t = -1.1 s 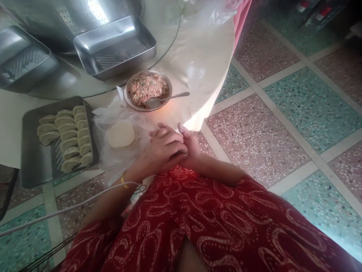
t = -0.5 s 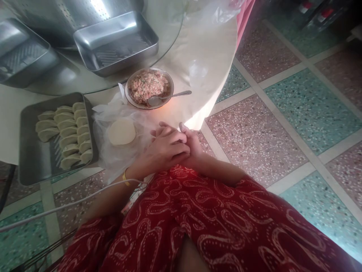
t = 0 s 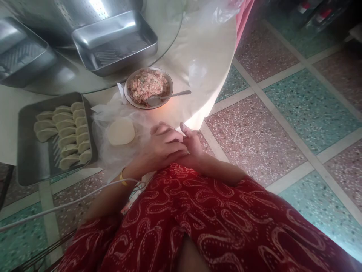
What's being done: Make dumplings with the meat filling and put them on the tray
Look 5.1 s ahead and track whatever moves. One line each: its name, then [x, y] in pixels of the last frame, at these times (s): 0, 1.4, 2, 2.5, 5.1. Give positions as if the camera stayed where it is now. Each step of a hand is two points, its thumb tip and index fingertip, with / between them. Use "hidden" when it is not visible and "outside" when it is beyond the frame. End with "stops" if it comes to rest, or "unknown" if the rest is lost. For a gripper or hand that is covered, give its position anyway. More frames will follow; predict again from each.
hand-folded dumpling: hidden [180, 142] [177, 144] [181, 151] [115, 163]
left hand: [186, 151]/[186, 150] [172, 143]/[172, 139] [174, 145]/[169, 138] [178, 150]/[178, 142] [104, 169]/[111, 159]
right hand: [179, 121]/[159, 125] [191, 116]/[172, 111] [185, 116]/[164, 113] [179, 119]/[156, 122] [117, 129]/[94, 137]

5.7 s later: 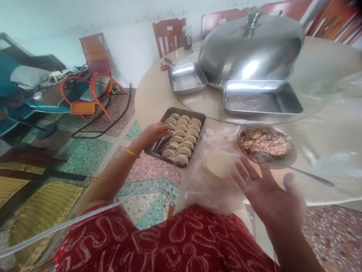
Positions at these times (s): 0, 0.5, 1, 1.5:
right hand: [289, 171]/[259, 155] [289, 174]/[260, 158] [289, 176]/[265, 161] [289, 177]/[266, 163]

